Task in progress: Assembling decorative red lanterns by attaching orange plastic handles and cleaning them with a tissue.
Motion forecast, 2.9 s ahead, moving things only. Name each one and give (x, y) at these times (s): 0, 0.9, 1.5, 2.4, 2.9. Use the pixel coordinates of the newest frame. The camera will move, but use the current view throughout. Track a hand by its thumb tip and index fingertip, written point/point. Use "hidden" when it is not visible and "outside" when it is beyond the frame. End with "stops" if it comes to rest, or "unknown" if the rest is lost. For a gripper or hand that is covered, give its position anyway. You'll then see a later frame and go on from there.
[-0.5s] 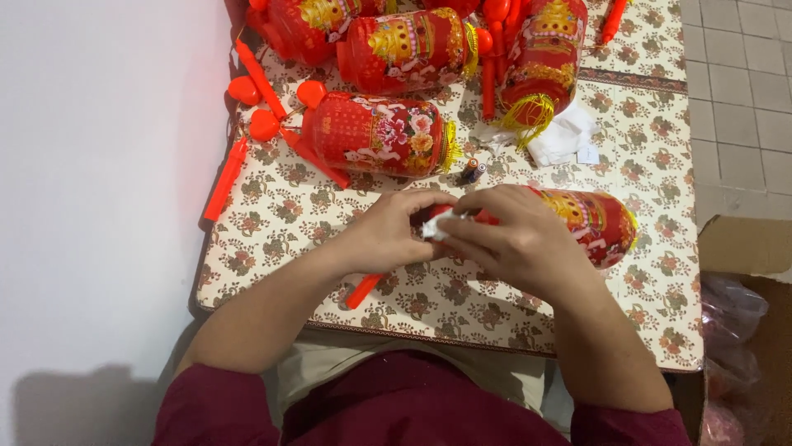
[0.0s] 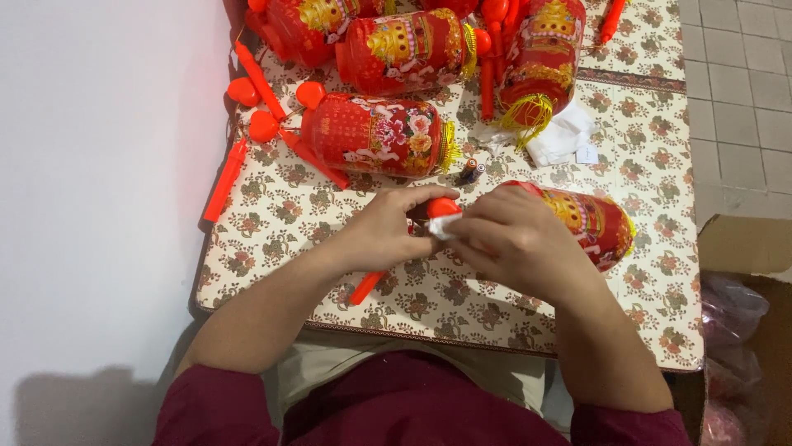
white tissue wad: (444, 227) (455, 196) (448, 202) (453, 214) (434, 226)
red and gold lantern with orange handle: (561, 224) (565, 228) (567, 225) (573, 235) (566, 235)
left hand: (438, 253)/(454, 208) (446, 242)/(456, 193) (450, 234)/(456, 185) (439, 247)/(447, 206) (446, 252)/(453, 210)
right hand: (454, 244)/(453, 238) (469, 207)/(466, 201) (454, 216)/(455, 213) (460, 226)/(463, 220) (446, 240)/(443, 234)

